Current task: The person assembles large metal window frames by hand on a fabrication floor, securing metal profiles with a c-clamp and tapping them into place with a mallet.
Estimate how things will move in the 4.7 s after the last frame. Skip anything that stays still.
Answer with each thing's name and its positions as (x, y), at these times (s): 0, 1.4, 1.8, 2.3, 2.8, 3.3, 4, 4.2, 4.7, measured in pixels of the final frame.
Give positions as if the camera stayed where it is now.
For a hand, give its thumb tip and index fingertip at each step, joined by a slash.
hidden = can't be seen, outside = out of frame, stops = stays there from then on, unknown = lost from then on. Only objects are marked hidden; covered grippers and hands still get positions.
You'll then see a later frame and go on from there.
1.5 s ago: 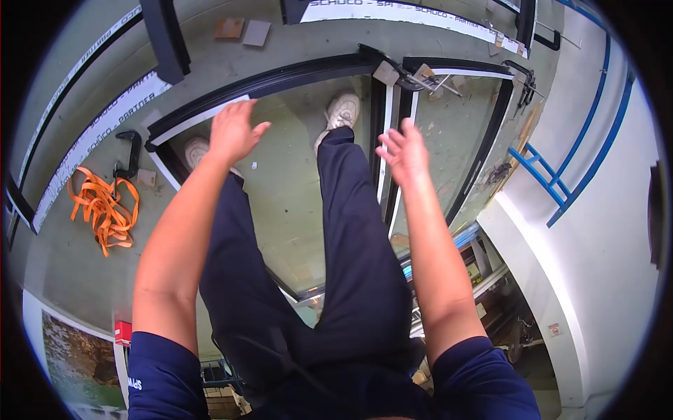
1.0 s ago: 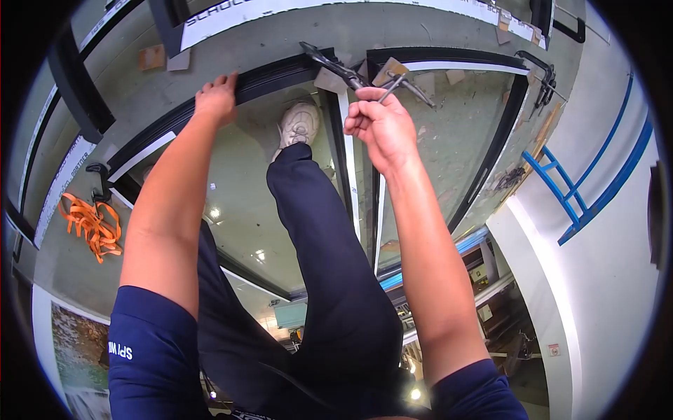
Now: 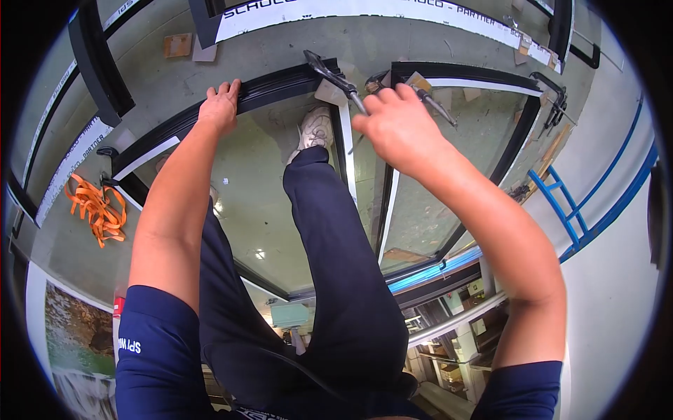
black metal C-clamp: (334, 79) (395, 56) (354, 77) (314, 136) (149, 220) (99, 236) (112, 187) (117, 179) (117, 184)
left hand: (225, 115)/(236, 79) (226, 119)/(236, 83) (234, 109)/(237, 83) (235, 107)/(239, 82) (154, 161)/(193, 146) (108, 227)/(103, 213) (112, 198)/(113, 184) (116, 192)/(120, 179) (124, 205)/(117, 195)
right hand: (374, 133)/(368, 121) (394, 81)/(390, 73) (431, 109)/(427, 93) (412, 242)/(407, 223) (217, 309)/(209, 308) (124, 272)/(106, 269) (238, 190)/(241, 172) (274, 182)/(283, 167) (326, 101)/(355, 77)

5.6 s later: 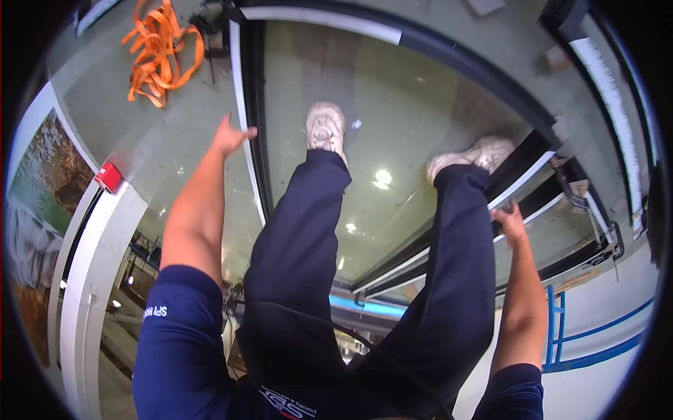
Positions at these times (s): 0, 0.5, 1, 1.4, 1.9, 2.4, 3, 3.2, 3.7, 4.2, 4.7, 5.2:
large black metal window frame: (368, 157) (363, 197) (352, 217) (299, 326) (278, 349) (262, 365) (236, 395) (250, 415) outside (260, 415) (304, 390) (287, 382)
left hand: (254, 131)/(230, 115) (249, 112)/(239, 111) (209, 169)/(209, 153) (164, 292)/(160, 275) unknown
right hand: (493, 208)/(507, 199) (491, 187)/(494, 191) (500, 253)/(502, 256) (479, 355)/(485, 349) unknown

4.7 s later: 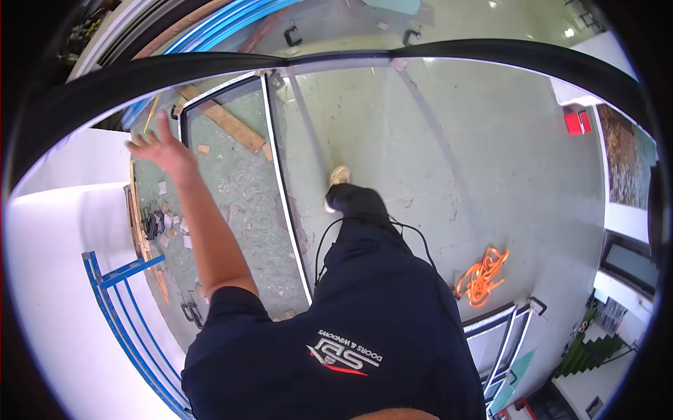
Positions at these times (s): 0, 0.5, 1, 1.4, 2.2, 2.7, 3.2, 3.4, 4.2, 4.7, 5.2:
large black metal window frame: (336, 157) (355, 20) outside outside outside outside outside outside outside hidden hidden

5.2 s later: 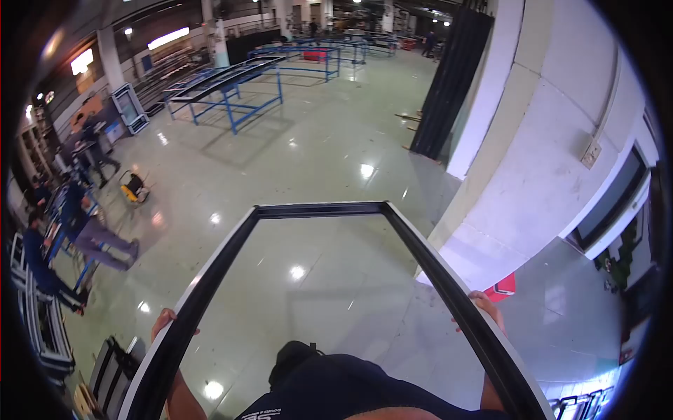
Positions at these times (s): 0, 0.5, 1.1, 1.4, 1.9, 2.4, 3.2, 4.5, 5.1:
large black metal window frame: (326, 310) (289, 167) (324, 107) (329, 103) (349, 79) (368, 77) (392, 76) (411, 85) (408, 89)
left hand: (166, 314)/(174, 320) (182, 159)/(187, 166) (252, 99)/(254, 103) (268, 90)/(270, 94) (309, 61)/(310, 63) (344, 58)/(344, 61) (392, 65)/(391, 66) (417, 80)/(417, 82) (419, 78)/(419, 81)
right hand: (480, 302)/(472, 298) (403, 192)/(400, 195) (398, 120)/(398, 126) (389, 115)/(391, 121) (384, 100)/(384, 105) (398, 95)/(397, 98) (399, 92)/(398, 95) (415, 96)/(414, 99) (413, 91)/(412, 94)

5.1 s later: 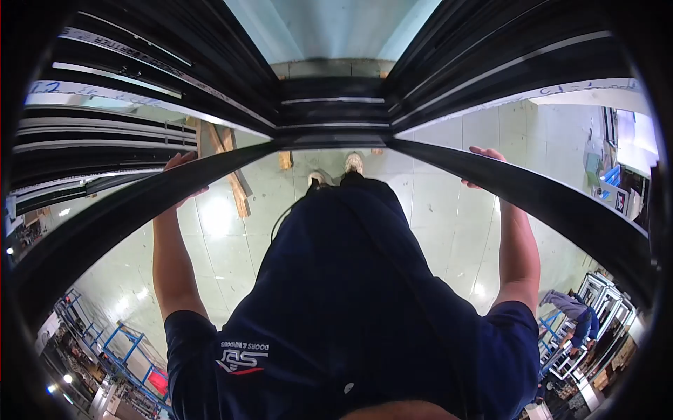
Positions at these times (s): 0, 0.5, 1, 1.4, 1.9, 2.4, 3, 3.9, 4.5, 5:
large black metal window frame: (334, 178) (313, 40) (288, 7) (333, 67) (342, 102) stops
left hand: (179, 157)/(193, 153) (180, 203)/(189, 184) (165, 166)/(178, 152) (194, 198)/(199, 196) (247, 299)/(248, 299) (217, 311)/(220, 309) (234, 332)/(236, 330) (266, 281)/(261, 269) (250, 288)/(244, 279) (228, 319)/(226, 313)
right hand: (483, 150)/(472, 153) (455, 130)/(441, 117) (448, 101)/(425, 105) (467, 199)/(459, 188) (388, 198)/(392, 193) (312, 259)/(316, 248) (283, 248)/(284, 237) (399, 296)/(398, 291) (389, 262)/(388, 255) (345, 280)/(347, 281)

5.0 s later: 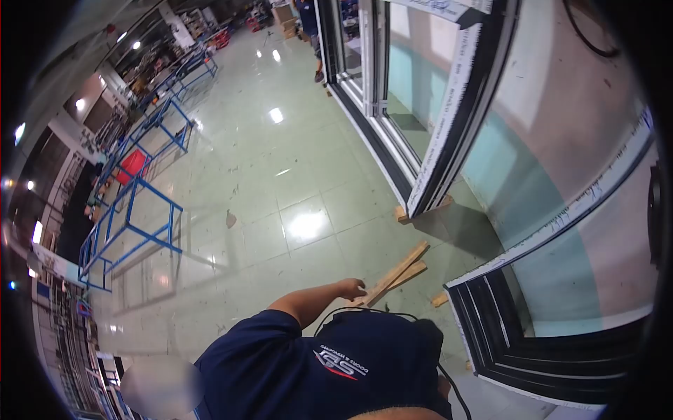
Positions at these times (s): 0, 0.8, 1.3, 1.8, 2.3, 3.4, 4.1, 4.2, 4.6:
left hand: (366, 295)/(362, 290) (321, 308)/(320, 304) (339, 267)/(337, 262) (340, 302)/(338, 294) (384, 313)/(380, 304) (399, 278)/(398, 274) (399, 270)/(400, 272) (398, 269)/(398, 272) (414, 279)/(417, 277)
right hand: (435, 382)/(435, 384) (445, 342)/(445, 343) (421, 380)/(420, 377) (428, 392)/(430, 388) (427, 419)/(426, 417) (392, 411)/(392, 411) (352, 402)/(351, 402) (347, 398)/(347, 400) (337, 401)/(338, 403)

